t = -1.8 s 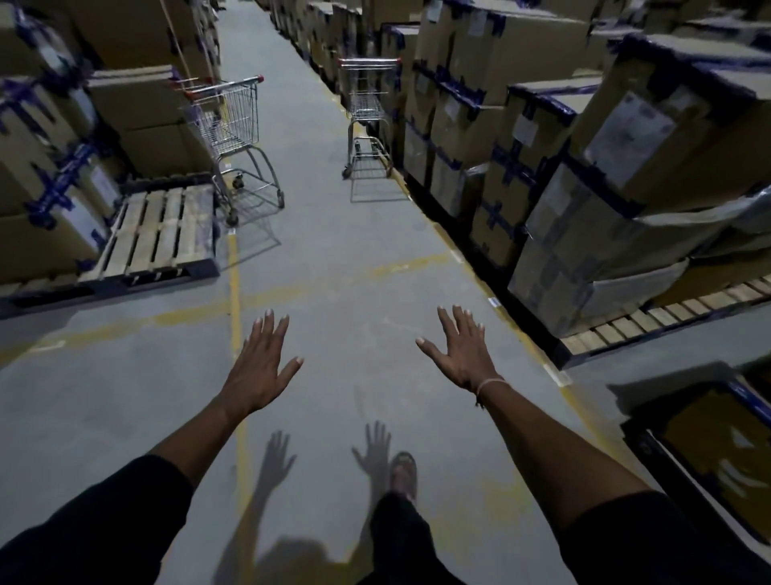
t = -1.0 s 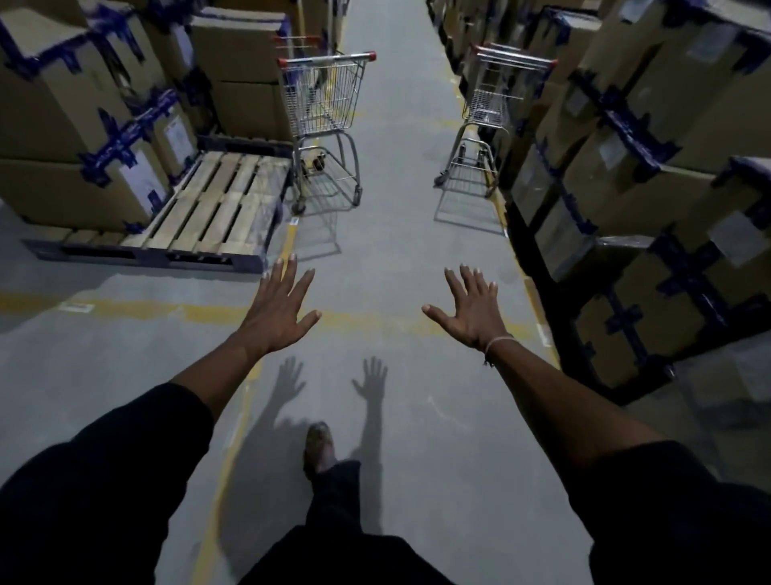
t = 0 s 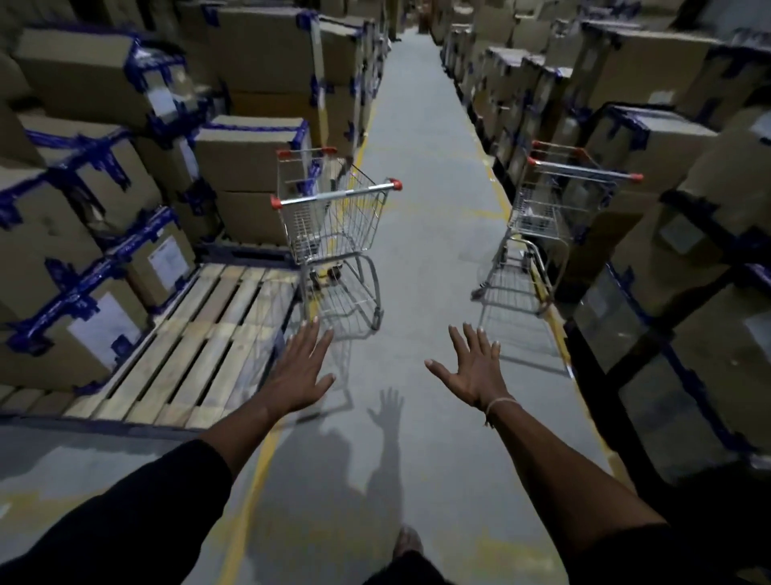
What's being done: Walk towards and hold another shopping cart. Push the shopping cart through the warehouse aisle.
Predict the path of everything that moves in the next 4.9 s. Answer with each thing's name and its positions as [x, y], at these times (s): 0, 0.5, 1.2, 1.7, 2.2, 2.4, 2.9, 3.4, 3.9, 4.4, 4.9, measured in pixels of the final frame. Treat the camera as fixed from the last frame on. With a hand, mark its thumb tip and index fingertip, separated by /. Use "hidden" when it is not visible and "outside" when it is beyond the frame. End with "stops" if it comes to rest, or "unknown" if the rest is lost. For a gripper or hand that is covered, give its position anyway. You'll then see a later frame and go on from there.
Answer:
wire shopping cart with orange corners and white handle label: [334, 226] [334, 226] [324, 211] [328, 218] [345, 226] [355, 234] [379, 257] [397, 274] [399, 307] [390, 379] [396, 513]
left hand: [334, 373]/[326, 328] [337, 275]/[327, 253] [320, 202]/[311, 200] [326, 199]/[303, 217] [324, 211]/[301, 226] [326, 225]/[301, 233] [323, 257]/[301, 264] [292, 263]/[282, 264] [259, 301]/[253, 288] [177, 382]/[195, 355] [134, 461]/[184, 416]
right hand: [428, 360]/[453, 327] [395, 249]/[408, 234] [346, 183]/[360, 192] [342, 196]/[368, 200] [342, 213]/[370, 223] [345, 225]/[374, 236] [347, 259]/[376, 274] [314, 269]/[337, 298] [265, 301]/[289, 342] [188, 405]/[187, 460] [104, 503]/outside

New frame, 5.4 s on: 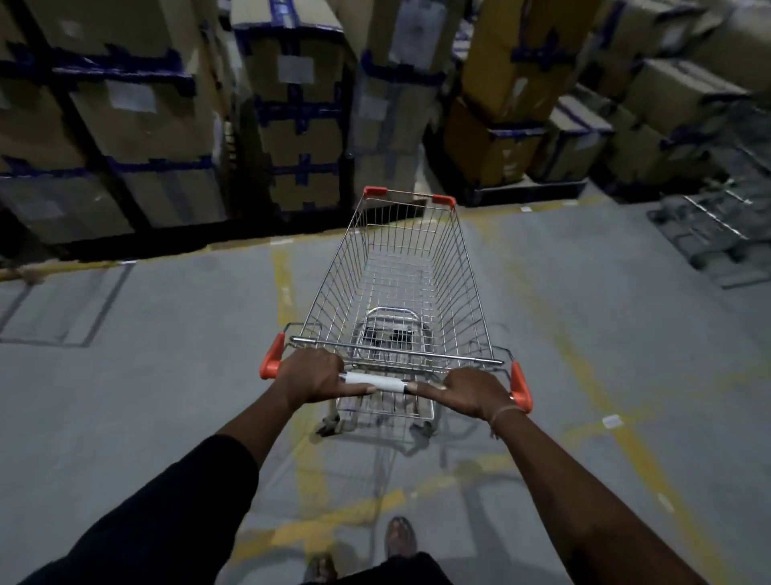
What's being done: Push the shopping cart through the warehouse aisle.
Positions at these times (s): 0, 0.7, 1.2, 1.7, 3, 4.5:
wire shopping cart with orange corners and white handle label: [398, 289] [538, 299] [644, 285] [706, 262] outside outside
left hand: [374, 390]/[329, 381] [484, 376]/[440, 351] [585, 342]/[540, 324] [639, 305]/[592, 288] [757, 226]/[713, 217] outside
right hand: [411, 386]/[460, 404] [523, 388]/[563, 427] [630, 352]/[661, 394] [680, 314]/[702, 357] outside outside

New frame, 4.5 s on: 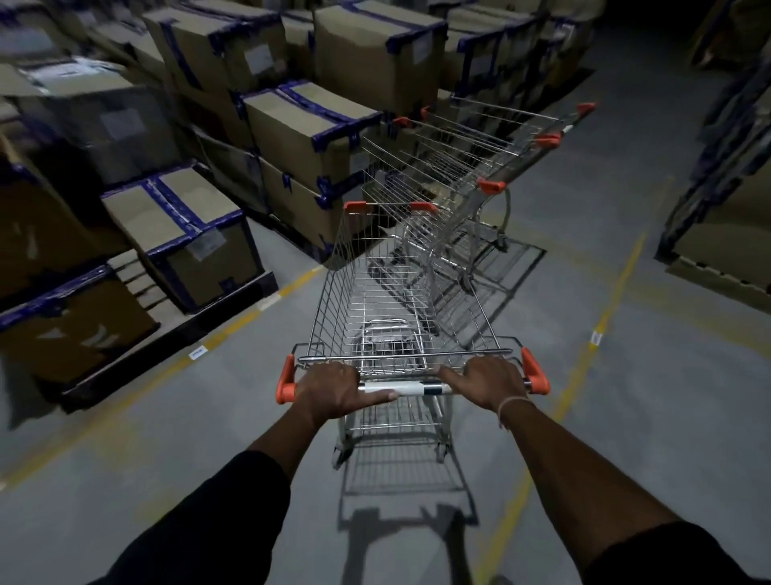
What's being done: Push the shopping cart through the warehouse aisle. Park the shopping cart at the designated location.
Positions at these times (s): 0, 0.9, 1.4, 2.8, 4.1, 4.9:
wire shopping cart with orange corners and white handle label: [388, 302] [447, 214] [422, 184] [424, 170] [431, 203] hidden
left hand: [394, 399]/[338, 401] [468, 283]/[424, 308] [445, 242]/[411, 268] [444, 215]/[399, 236] [367, 455]/[288, 499] outside
right hand: [435, 368]/[475, 391] [476, 258]/[505, 264] [450, 221]/[473, 230] [452, 194]/[466, 212] [350, 343]/[300, 318] outside

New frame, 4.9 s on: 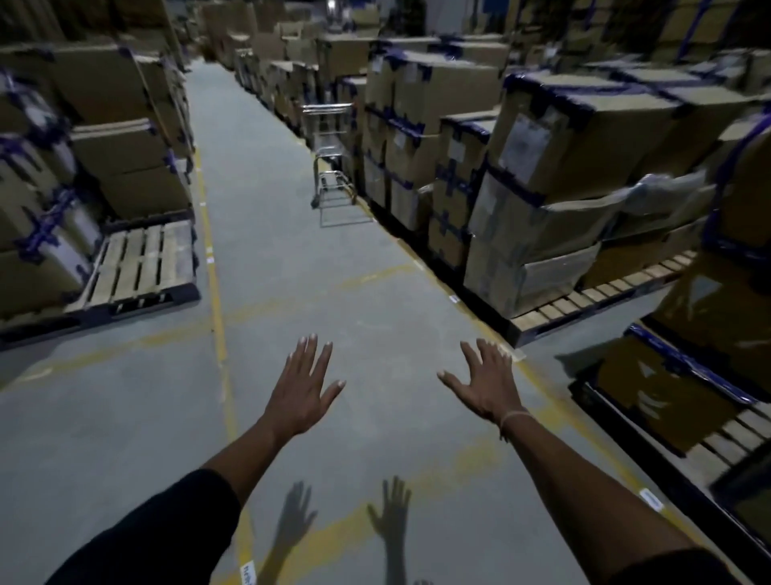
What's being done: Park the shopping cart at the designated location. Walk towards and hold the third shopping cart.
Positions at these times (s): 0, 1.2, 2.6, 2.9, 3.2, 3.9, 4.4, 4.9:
left hand: [340, 382]/[326, 344] [280, 206]/[274, 202] [278, 141]/[274, 141] [283, 137]/[279, 136] [291, 128]/[288, 129] [304, 107]/[302, 106] [312, 108]/[310, 111] [315, 109]/[307, 115]
right hand: [436, 371]/[462, 340] [327, 206]/[343, 195] [305, 132]/[318, 134] [308, 137]/[318, 134] [314, 128]/[323, 126] [319, 108]/[327, 107] [321, 106]/[329, 105] [323, 108]/[332, 115]

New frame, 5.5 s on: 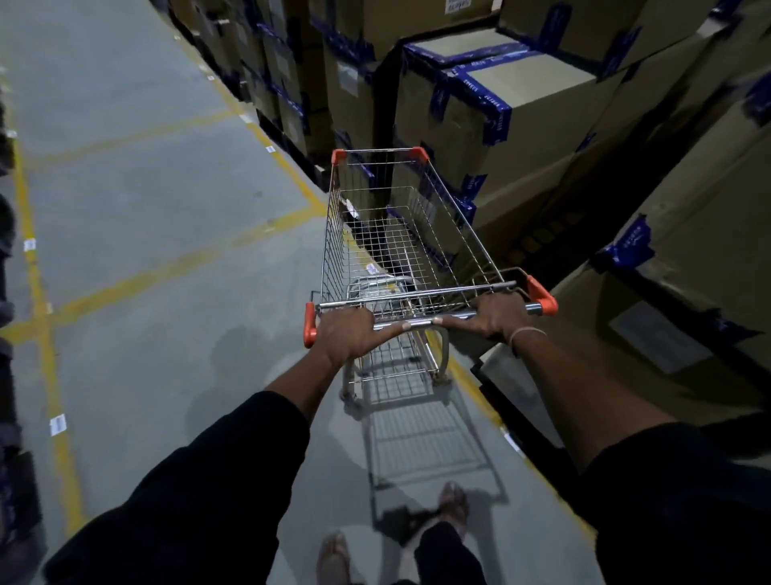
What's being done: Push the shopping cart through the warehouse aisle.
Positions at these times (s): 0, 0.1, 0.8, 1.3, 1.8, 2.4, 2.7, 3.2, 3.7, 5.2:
wire shopping cart with orange corners and chrome handle: [392, 247] [383, 257] [366, 408] outside outside outside outside hidden hidden hidden
left hand: [405, 327]/[359, 343] [402, 340]/[354, 354] [341, 511]/[277, 505] outside outside outside outside outside unknown
right hand: [436, 318]/[476, 327] [431, 332]/[471, 340] [382, 517]/[445, 538] outside outside outside outside unknown

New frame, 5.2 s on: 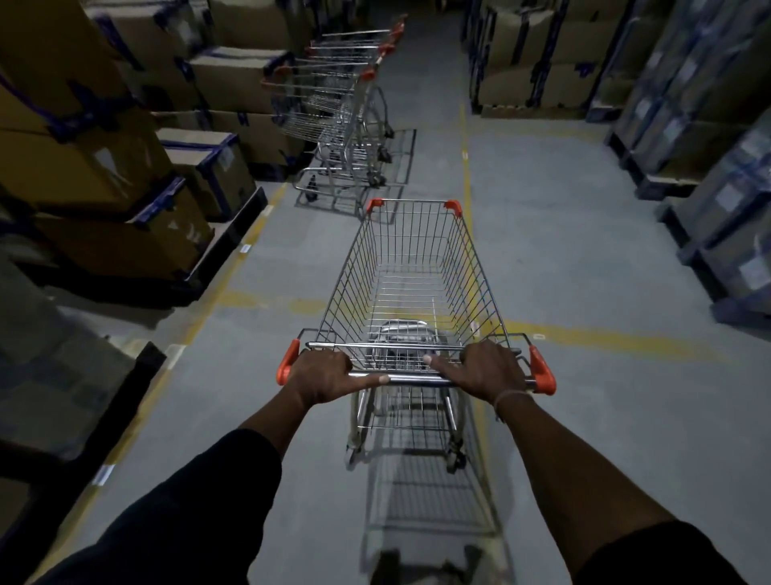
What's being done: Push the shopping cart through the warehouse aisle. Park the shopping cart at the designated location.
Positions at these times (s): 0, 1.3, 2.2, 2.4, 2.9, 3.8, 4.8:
wire shopping cart with orange corners and chrome handle: [410, 296] [409, 131] [373, 96] [362, 90] [338, 76] [326, 68] [328, 71]
left hand: [385, 380]/[331, 390] [419, 166]/[390, 191] [398, 123]/[379, 146] [385, 114]/[369, 133] [361, 98]/[349, 117] [353, 81]/[348, 104] [354, 91]/[342, 102]
right hand: [426, 358]/[471, 381] [433, 161]/[459, 172] [401, 117]/[418, 121] [389, 109]/[405, 112] [364, 93]/[378, 96] [349, 84]/[359, 89] [351, 79]/[350, 87]

